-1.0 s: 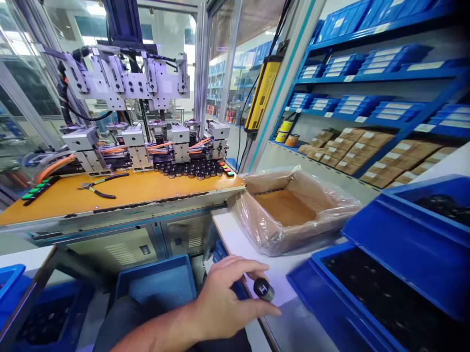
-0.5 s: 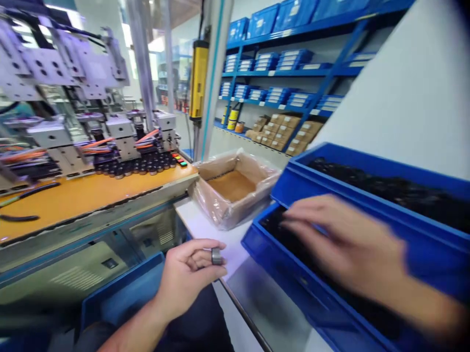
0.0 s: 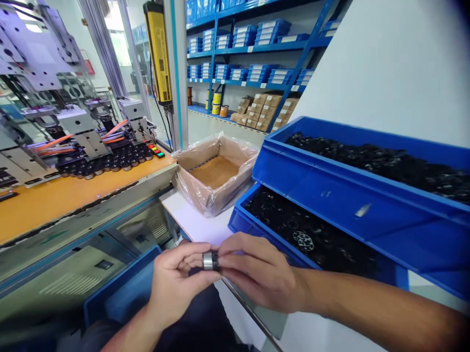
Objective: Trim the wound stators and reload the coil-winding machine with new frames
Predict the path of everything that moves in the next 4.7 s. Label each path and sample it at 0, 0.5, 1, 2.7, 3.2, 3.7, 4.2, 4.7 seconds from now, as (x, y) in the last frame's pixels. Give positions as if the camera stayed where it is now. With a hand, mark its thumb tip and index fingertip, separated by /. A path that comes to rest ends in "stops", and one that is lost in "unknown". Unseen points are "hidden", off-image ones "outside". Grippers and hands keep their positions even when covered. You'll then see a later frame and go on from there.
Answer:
steel stator core with black frame: (209, 260) (209, 265) (217, 271) hidden hidden hidden hidden hidden
black plastic end cap: (216, 260) (215, 267) (223, 272) hidden hidden hidden hidden hidden
steel stator core: hidden hidden hidden hidden hidden hidden (219, 186) (197, 254)
left hand: (222, 277)/(212, 247) (224, 284)/(214, 252) (216, 278)/(219, 264) (130, 174)/(131, 169) unknown

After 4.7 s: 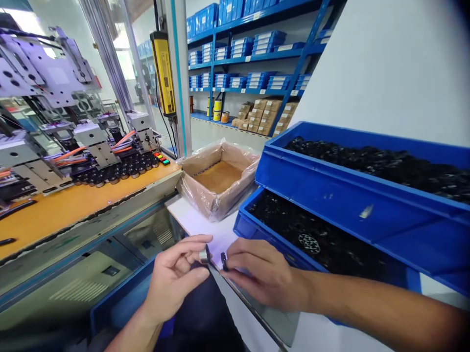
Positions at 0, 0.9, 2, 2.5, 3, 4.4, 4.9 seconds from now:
steel stator core: (204, 255) (217, 261) (219, 265) (220, 268) (221, 269) (198, 265) (184, 264)
black plastic end cap: (224, 261) (225, 264) (225, 266) (227, 270) (228, 271) (202, 262) (180, 265)
left hand: (208, 269)/(206, 250) (225, 278)/(217, 254) (230, 281)/(222, 252) (231, 285)/(222, 254) (231, 286)/(223, 254) (208, 271)/(199, 264) (201, 280)/(193, 256)
right hand: (225, 269)/(225, 270) (229, 272)/(230, 273) (232, 270)/(225, 259) (234, 277)/(227, 263) (234, 278)/(228, 266) (266, 219)/(263, 204) unknown

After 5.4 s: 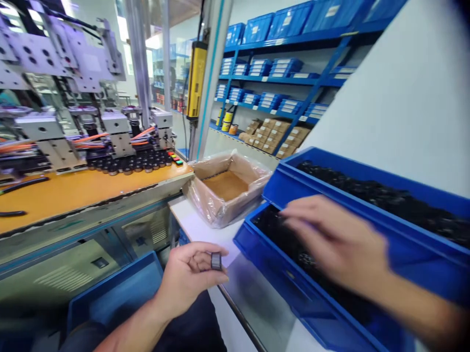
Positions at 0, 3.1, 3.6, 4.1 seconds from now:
steel stator core: (216, 261) hidden (113, 183) hidden

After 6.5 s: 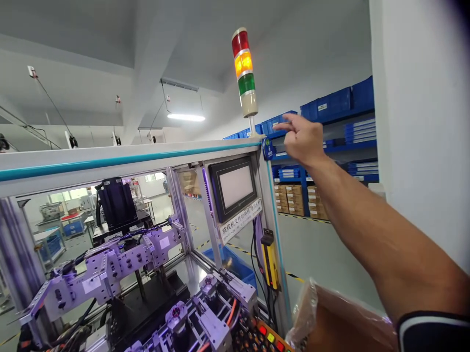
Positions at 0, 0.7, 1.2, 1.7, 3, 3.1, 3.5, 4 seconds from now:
black-handled wire cutters: hidden hidden outside outside outside outside (132, 335) (159, 333)
right hand: (284, 136)/(275, 121) (290, 144)/(295, 126) unknown

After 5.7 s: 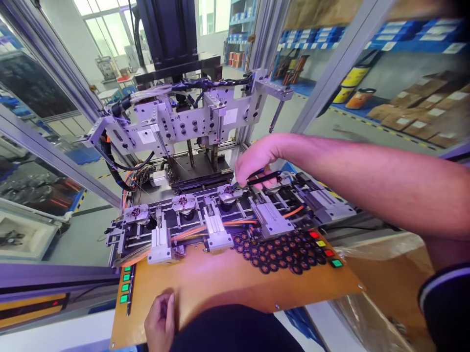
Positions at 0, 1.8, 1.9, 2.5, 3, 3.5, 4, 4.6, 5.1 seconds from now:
black-handled wire cutters: (253, 180) (269, 188) (242, 281) (211, 286) (213, 281) stops
copper-wound stator: (135, 212) (135, 212) (135, 212) (135, 212) (135, 220) (138, 219) (158, 317) (163, 291) (163, 291)
copper-wound stator: (183, 201) (183, 201) (183, 201) (183, 201) (181, 207) (181, 205) (186, 306) (174, 287) (174, 287)
left hand: (174, 299)/(172, 299) (177, 296)/(174, 295) (190, 301)/(190, 298) (190, 302)/(190, 300) (136, 221)/(135, 210) (140, 216)/(141, 207) (161, 316)/(163, 318) (193, 257)/(193, 248) (232, 199)/(233, 190)
right hand: (240, 192)/(249, 187) (292, 202)/(269, 192) (265, 301)/(235, 275) (223, 293)/(231, 303) (177, 217)/(174, 209) (176, 217)/(174, 210) (188, 316)/(189, 319) (267, 202)/(260, 199) (272, 183)/(272, 178)

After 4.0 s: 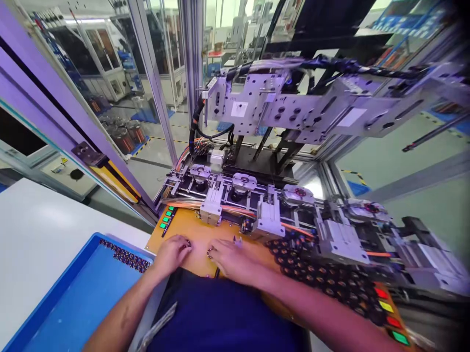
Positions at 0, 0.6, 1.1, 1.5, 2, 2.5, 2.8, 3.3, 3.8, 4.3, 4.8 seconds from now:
copper-wound stator: (188, 244) (195, 233) stops
copper-wound stator: (211, 252) (205, 235) stops
copper-wound stator: (298, 193) (298, 193) (300, 185) (317, 185) (251, 241) (186, 245) (191, 241) stops
copper-wound stator: (369, 208) (367, 204) (366, 200) (368, 198) (286, 252) (202, 249) (201, 245) stops
unwound black stator frame: hidden hidden hidden hidden hidden hidden hidden (306, 277) (244, 283) (227, 262) (201, 166)
left hand: (192, 245)/(191, 248) (252, 215)/(251, 210) (304, 195)/(308, 187) (327, 190)/(323, 188) (247, 249)/(260, 248) (191, 247)/(189, 242) (191, 255)/(183, 239) (213, 261)/(213, 247) (251, 300)/(256, 280) (222, 272)/(222, 254) (186, 238)/(180, 225)
right hand: (213, 258)/(212, 261) (358, 214)/(346, 209) (369, 202)/(371, 198) (370, 196)/(369, 191) (297, 258)/(291, 260) (202, 254)/(199, 255) (267, 276)/(260, 267) (303, 285)/(294, 280) (257, 306)/(251, 298) (232, 269)/(224, 268) (203, 167)/(200, 170)

